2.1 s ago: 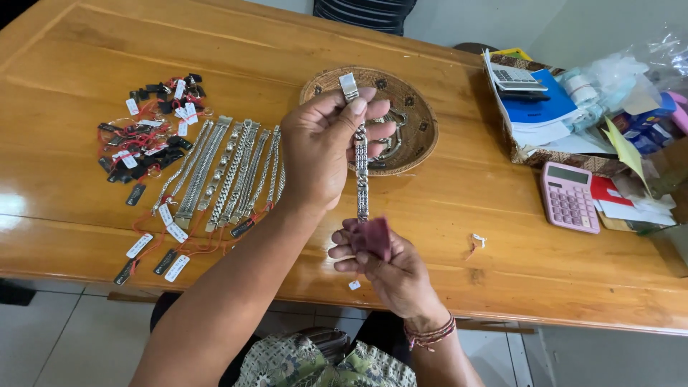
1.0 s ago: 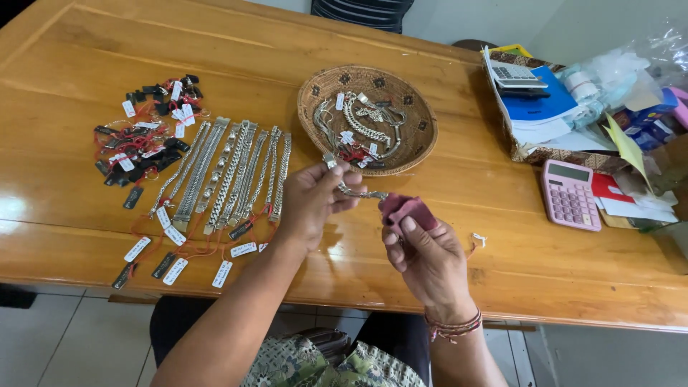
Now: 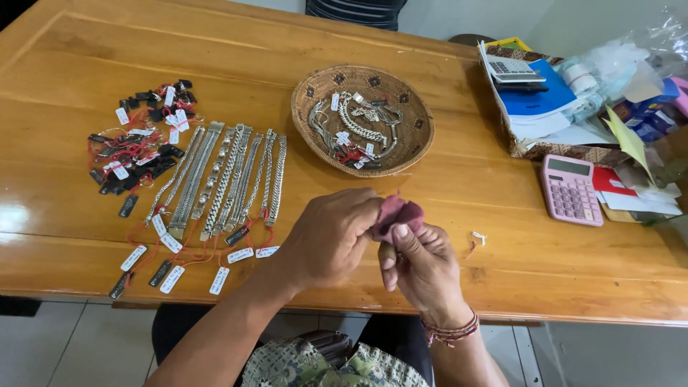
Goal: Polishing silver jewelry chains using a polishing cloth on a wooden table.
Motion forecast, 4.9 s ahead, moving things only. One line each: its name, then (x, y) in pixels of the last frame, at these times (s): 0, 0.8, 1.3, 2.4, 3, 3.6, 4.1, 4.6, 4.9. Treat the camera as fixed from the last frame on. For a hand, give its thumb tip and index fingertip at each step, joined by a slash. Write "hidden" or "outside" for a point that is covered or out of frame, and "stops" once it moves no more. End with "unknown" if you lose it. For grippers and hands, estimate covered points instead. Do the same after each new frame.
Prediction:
silver chain bracelet with patterned links: hidden (351, 247) (370, 219) (368, 253) (391, 230) (393, 247) (379, 256) (366, 264) (359, 269)
maroon polishing cloth: (396, 216) (397, 221) (445, 247) (391, 224) (408, 247) (431, 212) (383, 254) (377, 249) (382, 243)
left hand: (362, 227)/(365, 229) (383, 237)/(379, 242) (370, 229)/(379, 229) (387, 242)/(392, 252) (387, 238)/(397, 249) (391, 253)/(406, 245) (381, 249)/(402, 242) (383, 261)/(381, 277) (387, 259)/(396, 267)
right hand: (400, 230)/(385, 241) (402, 222)/(397, 212) (457, 224)/(434, 231) (404, 205)/(381, 226) (415, 235)/(401, 267) (428, 206)/(414, 215) (383, 250)/(383, 226) (387, 232)/(384, 243) (393, 224)/(392, 252)

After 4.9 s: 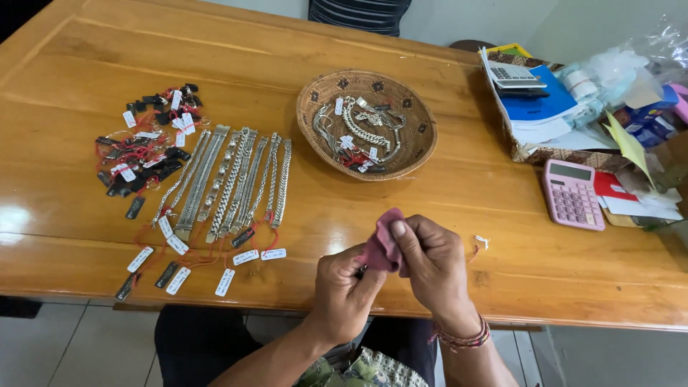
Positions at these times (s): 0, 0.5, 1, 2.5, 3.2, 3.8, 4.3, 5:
silver chain bracelet with patterned links: (362, 269) (369, 258) (377, 247) (384, 216) (376, 255) (384, 239) (379, 237) (372, 235)
maroon polishing cloth: (385, 243) (392, 229) (400, 232) (387, 233) (390, 225) (376, 277) (389, 257) (378, 253)
left hand: (391, 258)/(399, 266) (379, 251)/(382, 265) (377, 245)/(393, 260) (378, 254)/(400, 231) (380, 264)/(377, 251) (370, 255)/(377, 269) (387, 271)/(389, 287) (370, 256)/(388, 260)
right hand: (396, 224)/(395, 252) (387, 220)/(383, 231) (397, 233)/(398, 240) (381, 238)/(372, 234) (392, 222)/(378, 224) (377, 254)/(364, 245) (401, 241)/(385, 271) (377, 253)/(384, 251)

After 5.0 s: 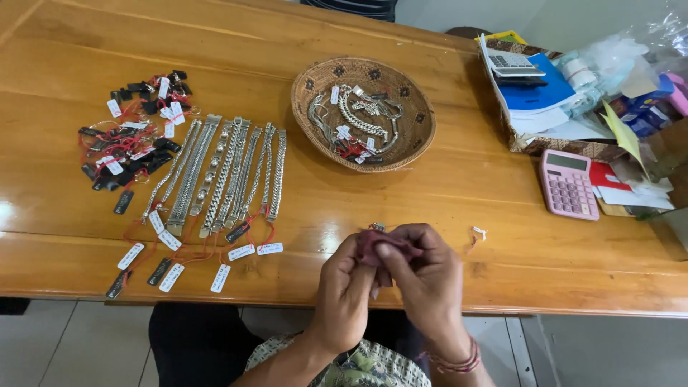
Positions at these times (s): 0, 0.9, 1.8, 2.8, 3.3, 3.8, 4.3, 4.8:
silver chain bracelet with patterned links: (376, 228) (385, 256) (362, 219) (371, 241) (383, 250) (364, 244) (346, 257) (371, 256)
maroon polishing cloth: (383, 246) (390, 228) (389, 236) hidden hidden hidden hidden (424, 261)
left hand: (375, 250)/(393, 253) (390, 265)/(407, 235) (369, 249)/(386, 245) (371, 255)/(386, 247) (381, 259)/(392, 241) (363, 251)/(376, 249) (354, 262)/(366, 250) (377, 260)/(386, 248)
right hand: (381, 246)/(388, 244) (389, 225)/(375, 223) (368, 229)/(377, 235) (433, 232)/(414, 222) (406, 240)/(403, 247) (441, 216)/(436, 220) (375, 253)/(377, 254) (389, 253)/(389, 232)

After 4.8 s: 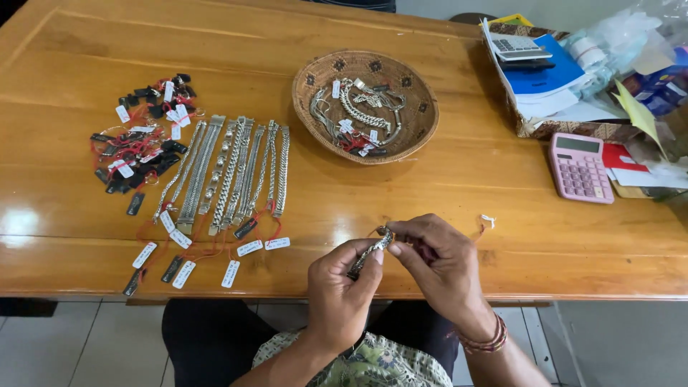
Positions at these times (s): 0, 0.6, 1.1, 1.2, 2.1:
silver chain bracelet with patterned links: (372, 249) (379, 241) (378, 237) (375, 237) (367, 230)
maroon polishing cloth: (426, 253) (428, 248) (430, 242) (430, 240) (433, 231)
left hand: (378, 254)/(387, 241) (385, 245)/(392, 236) (387, 239)/(390, 227) (384, 238)/(387, 225) (369, 235)/(383, 222)
right hand: (390, 246)/(390, 225) (398, 240)/(397, 219) (399, 237)/(399, 236) (397, 236)/(397, 237) (433, 237)/(424, 204)

